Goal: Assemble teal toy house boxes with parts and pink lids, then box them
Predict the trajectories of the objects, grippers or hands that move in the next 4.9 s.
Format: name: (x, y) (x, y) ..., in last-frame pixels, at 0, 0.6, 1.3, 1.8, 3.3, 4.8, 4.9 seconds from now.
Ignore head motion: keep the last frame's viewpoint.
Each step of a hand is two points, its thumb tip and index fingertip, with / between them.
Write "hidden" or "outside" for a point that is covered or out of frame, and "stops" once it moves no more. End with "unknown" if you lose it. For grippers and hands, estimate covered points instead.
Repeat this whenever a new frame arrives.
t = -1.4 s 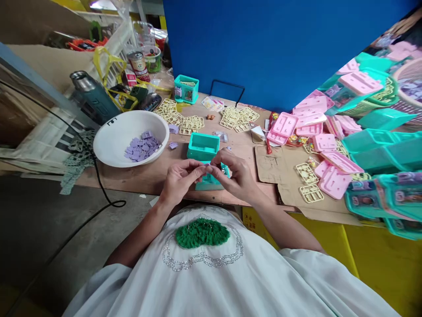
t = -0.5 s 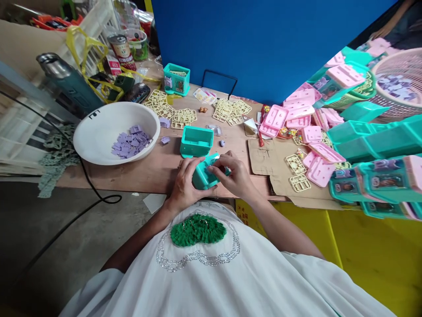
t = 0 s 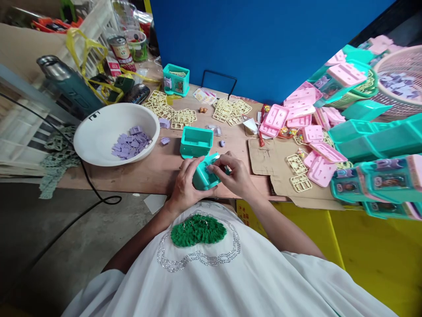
teal toy house box: (206, 173) (206, 174) (198, 173) (195, 173) stops
left hand: (215, 184)/(206, 157) (214, 185)/(205, 157) (211, 184)/(192, 152) (209, 186)/(190, 155) (207, 182)/(187, 154) stops
right hand: (209, 165)/(216, 173) (208, 166)/(214, 174) (203, 169)/(208, 175) (202, 170)/(202, 176) (197, 166)/(205, 172) (200, 168)/(204, 170) (201, 169)/(205, 171)

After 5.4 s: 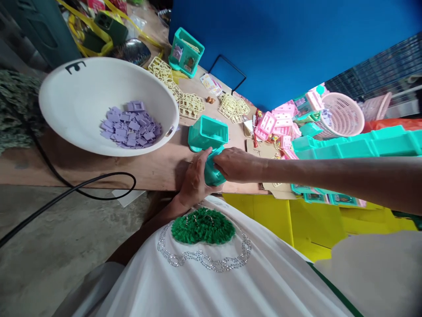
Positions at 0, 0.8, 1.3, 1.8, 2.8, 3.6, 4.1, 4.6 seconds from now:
teal toy house box: (215, 170) (213, 170) (207, 168) (211, 184) (217, 182) stops
left hand: (223, 179)/(211, 149) (221, 179)/(209, 148) (212, 181)/(204, 145) (205, 172)/(206, 157) (202, 166)/(208, 169) (201, 168)/(206, 170) (205, 169)/(210, 171) (204, 168)/(210, 170)
right hand: (219, 166)/(221, 169) (212, 163)/(213, 166) (213, 168)/(206, 163) (210, 167)/(207, 168) (214, 164)/(209, 168) (211, 172)/(207, 171) (213, 171)/(206, 172) (209, 170)/(206, 172)

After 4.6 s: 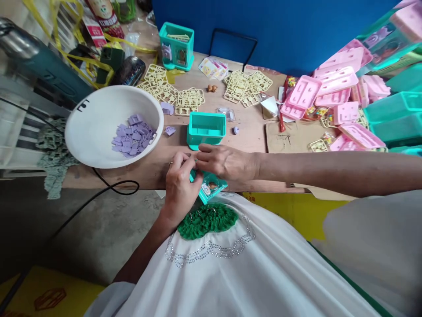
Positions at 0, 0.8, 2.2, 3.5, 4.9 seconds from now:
teal toy house box: (208, 184) (208, 181) (216, 175) (222, 174) (218, 173)
left hand: (195, 170)/(199, 172) (200, 174)/(195, 163) (213, 181)/(199, 158) (219, 188)/(208, 151) (222, 186)/(212, 153)
right hand: (200, 171)/(199, 173) (203, 166)/(200, 166) (217, 172)/(212, 160) (219, 165)/(209, 172) (213, 170)/(207, 164)

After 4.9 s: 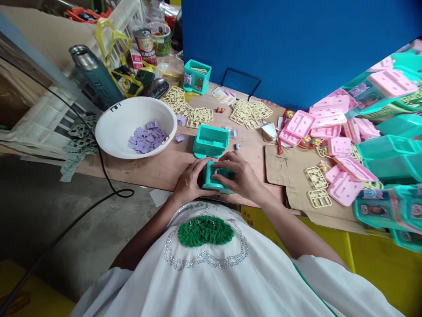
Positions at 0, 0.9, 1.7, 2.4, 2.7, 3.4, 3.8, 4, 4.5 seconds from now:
small purple plastic piece: (216, 171) hidden (212, 162) (212, 164) (212, 164) (212, 165) (211, 165) (211, 166) (210, 161)
left hand: (219, 192)/(215, 160) (213, 190)/(209, 156) (209, 165)/(212, 167) (210, 165)/(213, 171) (209, 165)/(211, 169) (208, 166)/(212, 173) (215, 173)/(210, 158) (212, 175)/(207, 160) (207, 166)/(202, 158)
right hand: (214, 174)/(209, 168) (225, 170)/(220, 160) (216, 162)/(213, 164) (214, 161)/(214, 171) (215, 161)/(212, 166) (215, 162)/(212, 170) (216, 164)/(211, 165) (215, 165)/(211, 167) (217, 159)/(215, 158)

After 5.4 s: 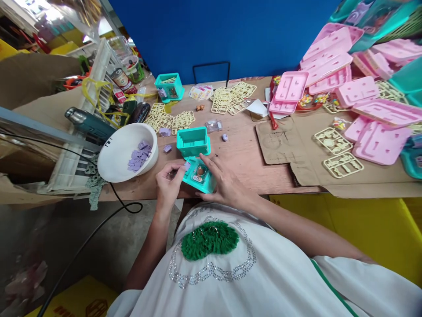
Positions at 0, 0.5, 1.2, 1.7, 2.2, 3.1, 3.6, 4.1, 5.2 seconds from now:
teal toy house box: (199, 175) (201, 177) (201, 184) (204, 185) (201, 184) (198, 182) (202, 180) (202, 179) (202, 183)
left hand: (184, 166)/(184, 168) (188, 167)/(188, 169) (189, 170)/(194, 171) (190, 170)/(197, 176) (191, 171)/(192, 169) (192, 189)/(186, 172) (193, 181)/(190, 168) (194, 183)/(190, 169) (194, 190)/(191, 176)
right hand: (197, 194)/(198, 153) (200, 201)/(198, 163) (193, 167)/(194, 172) (194, 167)/(195, 176) (194, 166)/(195, 169) (192, 171)/(195, 169) (195, 169)/(194, 168) (194, 170)/(193, 167) (193, 170)/(193, 164)

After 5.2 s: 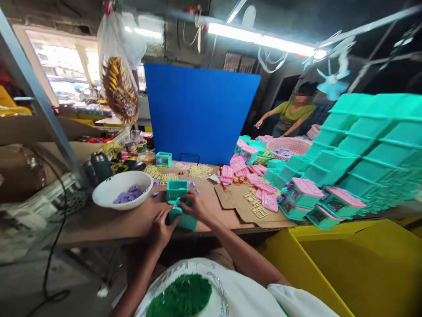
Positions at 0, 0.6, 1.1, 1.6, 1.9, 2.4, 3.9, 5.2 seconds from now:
teal toy house box: (182, 218) (182, 209) (182, 209) (185, 211) stops
purple plastic door piece: (156, 182) (156, 182) (156, 182) (156, 182) (156, 182) hidden (175, 196) (179, 204)
left hand: (179, 215)/(175, 211) (170, 204)/(173, 200) (174, 202)/(175, 199) (162, 194)/(163, 189) (158, 202)/(156, 193) (155, 211)/(151, 203) (175, 194)/(172, 189) (184, 216)/(176, 197)
right hand: (178, 204)/(179, 200) (184, 221)/(181, 193) (184, 217)/(181, 191) (192, 186)/(190, 182) (197, 172)/(195, 173) (157, 182)/(156, 180) (176, 198)/(170, 185) (180, 198)/(176, 198)

